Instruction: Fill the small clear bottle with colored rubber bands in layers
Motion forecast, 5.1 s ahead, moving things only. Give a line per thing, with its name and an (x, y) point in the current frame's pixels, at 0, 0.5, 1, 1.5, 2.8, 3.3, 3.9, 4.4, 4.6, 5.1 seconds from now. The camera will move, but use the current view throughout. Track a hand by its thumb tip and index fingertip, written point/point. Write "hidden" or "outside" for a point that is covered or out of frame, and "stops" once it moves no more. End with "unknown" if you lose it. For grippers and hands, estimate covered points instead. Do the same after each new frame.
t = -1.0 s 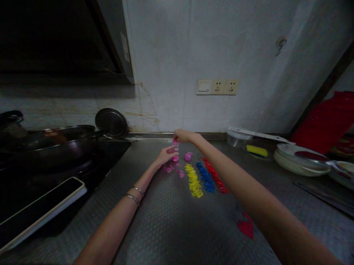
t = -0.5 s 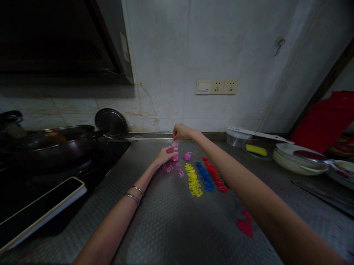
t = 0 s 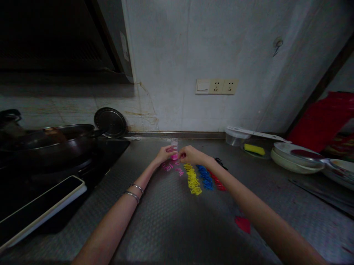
small clear bottle: (174, 150) (175, 150) (175, 150) (175, 150) (165, 143) (165, 144) (167, 146) (171, 149) stops
bunch of pink rubber bands: (180, 172) (180, 171) (179, 169) (175, 137) hidden hidden hidden hidden hidden hidden
pink rubber band: (177, 163) (177, 163) (177, 163) (177, 163) (176, 163) (174, 155) (172, 160) hidden hidden hidden
left hand: (178, 153)/(177, 147) (178, 153)/(178, 147) (178, 153)/(177, 146) (178, 153)/(177, 146) (169, 146)/(168, 139) (169, 147)/(168, 140) (170, 149)/(169, 143) (174, 152)/(173, 146) stops
right hand: (182, 160)/(180, 161) (183, 175)/(177, 170) (183, 172)/(180, 174) (178, 138)/(174, 138) (179, 163)/(176, 163) (175, 155)/(173, 155) (175, 159)/(172, 159) (173, 167)/(169, 165) (170, 171)/(168, 165) (167, 168)/(165, 169)

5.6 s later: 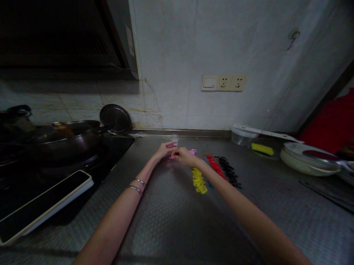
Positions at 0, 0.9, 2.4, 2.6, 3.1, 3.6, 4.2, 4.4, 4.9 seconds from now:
small clear bottle: (175, 144) (175, 146) (175, 147) (175, 146) (175, 146) (181, 149) (182, 149) (182, 150) (186, 148)
bunch of pink rubber bands: (171, 158) (175, 136) hidden hidden hidden hidden hidden hidden hidden
pink rubber band: hidden (168, 162) (176, 142) (177, 134) (178, 135) hidden hidden hidden hidden
left hand: (178, 150)/(178, 144) (178, 149)/(177, 143) (178, 149)/(178, 144) (179, 149)/(177, 144) (180, 150)/(178, 144) (186, 151)/(183, 145) (186, 156)/(185, 147) (187, 157)/(185, 147) (192, 154)/(192, 152)
right hand: (173, 157)/(172, 159) (177, 136)/(173, 134) (176, 146)/(173, 145) (180, 135)/(176, 134) (183, 135)/(178, 136) (203, 157)/(198, 155) (209, 160)/(204, 158) stops

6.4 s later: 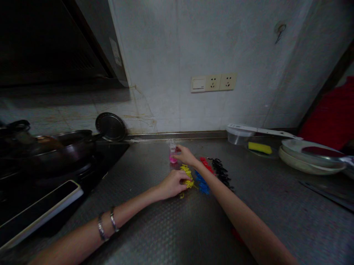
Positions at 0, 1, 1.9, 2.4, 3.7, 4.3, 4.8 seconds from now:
small clear bottle: (173, 153) (173, 153) (172, 153) (173, 154) (175, 147) (182, 143) (181, 146)
bunch of yellow rubber bands: (188, 183) (173, 139) (173, 140) (173, 143) (174, 150) (181, 146) (180, 148)
yellow rubber band: hidden hidden (158, 156) (158, 156) (157, 157) (168, 151) (168, 149)
left hand: (188, 186)/(193, 184) (172, 142)/(174, 142) (171, 143)/(173, 140) (172, 144)/(173, 144) (156, 158)/(159, 159) (167, 153)/(168, 154) unknown
right hand: (172, 156)/(172, 150) (173, 157)/(172, 150) (173, 157)/(172, 150) (172, 157)/(172, 151) (175, 151)/(175, 144) (181, 147)/(181, 142) (181, 149)/(181, 144)

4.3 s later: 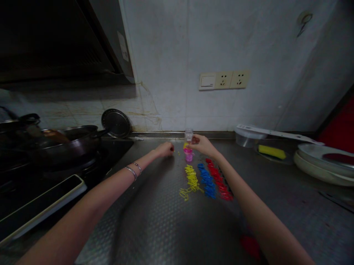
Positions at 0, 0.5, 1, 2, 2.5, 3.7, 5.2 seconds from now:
small clear bottle: (189, 143) (187, 145) (183, 153) (180, 154) stops
bunch of yellow rubber bands: (186, 146) (186, 148) (182, 154) (179, 156) hidden hidden hidden
yellow rubber band: (173, 150) (173, 148) (173, 146) (180, 139) hidden hidden hidden
bunch of yellow rubber bands: (184, 194) (184, 194) (184, 194) (184, 194) (184, 194) (184, 193) (184, 171)
right hand: (187, 147)/(187, 141) (187, 149)/(187, 143) (183, 155)/(182, 149) (181, 157)/(180, 151) (182, 158)/(181, 153) (184, 204)/(183, 192) (183, 174)/(183, 174)

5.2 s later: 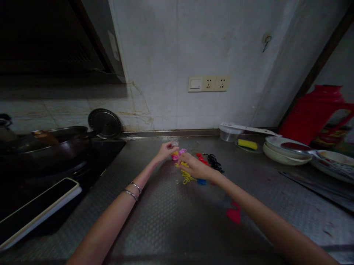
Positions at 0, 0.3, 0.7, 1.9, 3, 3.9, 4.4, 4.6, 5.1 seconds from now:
bunch of yellow rubber bands: (179, 165) (178, 136) (175, 137) hidden hidden hidden hidden hidden hidden
yellow rubber band: (177, 182) (177, 182) (177, 182) (176, 181) (174, 136) hidden hidden hidden hidden
left hand: (179, 148)/(176, 149) (179, 148)/(176, 149) (179, 148)/(177, 149) (179, 148)/(176, 149) (178, 148)/(176, 149) (180, 149)/(175, 147) (180, 153)/(177, 149) (179, 158)/(178, 153) (178, 161)/(177, 156)
right hand: (179, 167)/(178, 167) (180, 138)/(179, 139) (177, 139)/(176, 140) (179, 183)/(175, 182) (177, 136)/(173, 136) (191, 171)/(188, 167) (190, 181)/(185, 171) (189, 180)/(186, 174) (189, 175)/(187, 174)

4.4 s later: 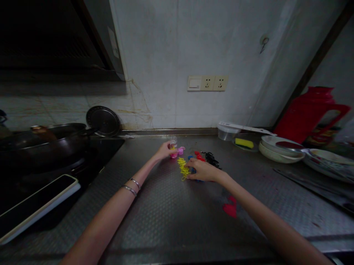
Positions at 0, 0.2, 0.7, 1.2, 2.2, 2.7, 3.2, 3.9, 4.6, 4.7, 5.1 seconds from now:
bunch of yellow rubber bands: (186, 174) (186, 173) (187, 171) (182, 156) (173, 137) hidden hidden hidden hidden hidden hidden
left hand: (178, 151)/(176, 147) (178, 156)/(177, 151) (176, 158)/(176, 153) (176, 159)/(176, 154) (176, 159)/(175, 155) (176, 158)/(176, 154) (176, 158)/(176, 154) (177, 159)/(176, 154) (176, 152)/(177, 154) (183, 163)/(183, 164) (183, 169)/(184, 170)
right hand: (188, 178)/(183, 168) (188, 176)/(184, 171) (188, 172)/(185, 171) (185, 157)/(182, 156) (177, 137)/(170, 138) (179, 135)/(174, 135) (184, 140)/(179, 139) (191, 149)/(187, 148) (202, 162)/(197, 160) stops

